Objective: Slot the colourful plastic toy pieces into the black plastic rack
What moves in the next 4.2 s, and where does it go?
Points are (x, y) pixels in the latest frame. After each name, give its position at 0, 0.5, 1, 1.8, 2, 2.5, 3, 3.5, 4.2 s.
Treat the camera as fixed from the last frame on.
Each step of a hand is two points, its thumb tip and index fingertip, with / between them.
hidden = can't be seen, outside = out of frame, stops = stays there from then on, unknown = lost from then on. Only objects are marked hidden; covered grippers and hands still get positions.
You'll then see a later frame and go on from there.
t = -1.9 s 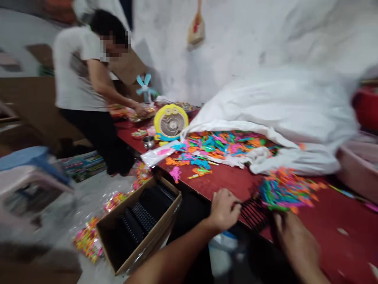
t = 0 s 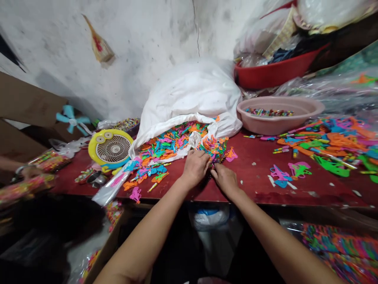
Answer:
black plastic rack with toy pieces: (211, 162) (209, 164) (208, 160) (206, 162) (207, 162) (210, 169) (205, 170) stops
left hand: (211, 159)/(209, 161) (209, 175)/(210, 172) (206, 167)/(207, 171) (203, 168)/(203, 168) (207, 171)/(205, 171) (214, 181)/(215, 178) (214, 180)/(215, 179) (215, 180)/(216, 177) (217, 177)/(218, 180)
right hand: (212, 170)/(215, 170) (224, 164)/(222, 162) (225, 160)/(221, 154) (223, 163)/(222, 162) (223, 163)/(223, 163) (233, 161)/(234, 150) (216, 165)/(208, 160) (212, 163)/(210, 160) (222, 167)/(204, 156)

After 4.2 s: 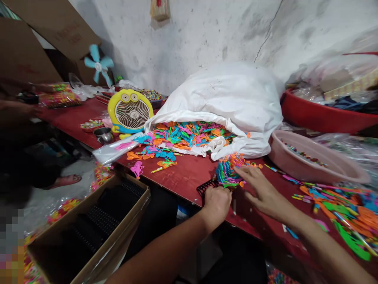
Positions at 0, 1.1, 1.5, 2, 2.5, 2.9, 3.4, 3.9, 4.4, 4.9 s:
black plastic rack with toy pieces: (222, 180) (235, 191) (239, 195) (237, 194) (237, 195) (236, 193) (237, 196) (230, 192) (233, 193) (232, 189)
left hand: (229, 193)/(226, 196) (229, 207)/(234, 200) (250, 178)/(250, 172) (248, 170)/(246, 171) (248, 168)/(244, 172) (245, 169)/(241, 171) (264, 181)/(258, 174) (252, 179)/(255, 176) (259, 181)/(259, 176) (223, 206)/(227, 196)
right hand: (245, 188)/(233, 168) (241, 184)/(247, 176) (246, 188)/(251, 171) (247, 190)/(249, 168) (246, 184)/(247, 171) (243, 183)/(244, 171) (242, 191)/(239, 187) (235, 186)/(234, 182) (245, 196)/(242, 189) (354, 237)/(347, 229)

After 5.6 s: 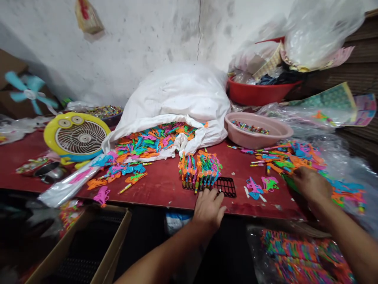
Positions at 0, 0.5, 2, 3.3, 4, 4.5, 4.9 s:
black plastic rack with toy pieces: (207, 181) (206, 181) (205, 181) (197, 178) (208, 183) stops
bunch of orange and green toy pieces: (291, 175) hidden (234, 169) stops
left hand: (226, 208)/(225, 195) (224, 208)/(224, 198) (194, 193)/(194, 190) (193, 190)/(194, 192) (199, 174)/(198, 166) (198, 176)/(201, 163) (200, 175)/(199, 170)

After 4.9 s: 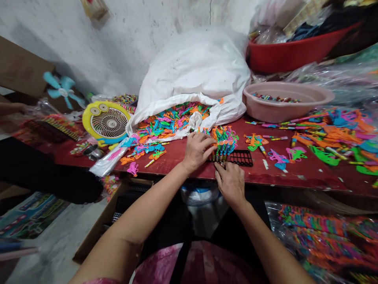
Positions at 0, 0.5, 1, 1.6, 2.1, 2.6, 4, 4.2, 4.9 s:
black plastic rack with toy pieces: (227, 155) (227, 154) (227, 154) (224, 155) (220, 152) (214, 151) (214, 149) (215, 149) (217, 152)
left hand: (217, 147)/(216, 143) (218, 148)/(214, 144) (218, 147)/(215, 143) (213, 147)/(213, 146) (215, 146)/(218, 133) (211, 163)/(211, 162) (212, 160)/(212, 159) (212, 159)/(213, 160) unknown
right hand: (217, 171)/(216, 163) (218, 171)/(215, 163) (218, 171)/(215, 163) (218, 171)/(217, 164) (228, 155)/(226, 148) (212, 145)/(211, 140) (212, 146)/(214, 145) (212, 145)/(215, 146) (215, 145)/(213, 142)

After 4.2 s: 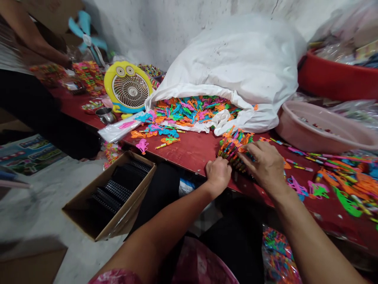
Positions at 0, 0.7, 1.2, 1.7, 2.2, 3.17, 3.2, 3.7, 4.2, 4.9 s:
black plastic rack with toy pieces: (237, 156) (241, 160) (241, 160) (245, 161) (244, 159) (243, 160) (243, 160) (244, 160) (244, 161) (241, 158)
right hand: (240, 152)/(242, 154) (243, 152)/(241, 149) (245, 152)/(243, 149) (246, 151)/(247, 149) (245, 151)/(246, 149) (243, 150)/(245, 149) (243, 150)/(245, 149) (243, 150)/(244, 150) (242, 149)/(244, 150) (242, 150)/(241, 140)

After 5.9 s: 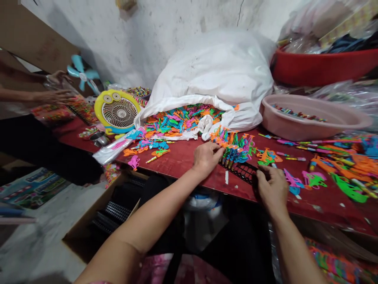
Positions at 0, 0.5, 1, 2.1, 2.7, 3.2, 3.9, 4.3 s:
black plastic rack with toy pieces: (238, 164) (237, 163) (236, 162) (234, 162) (232, 162) (213, 162) (212, 160) (210, 159)
left hand: (223, 148)/(221, 152) (221, 149)/(221, 152) (222, 151)/(220, 155) (218, 152)/(219, 153) (217, 155)/(217, 153) (198, 163)/(193, 157) (207, 166)/(190, 142) (204, 167)/(183, 143)
right hand: (258, 171)/(258, 166) (258, 171)/(256, 168) (251, 171)/(248, 168) (240, 181)/(239, 173) (240, 183)/(237, 175) (235, 176)/(227, 169) stops

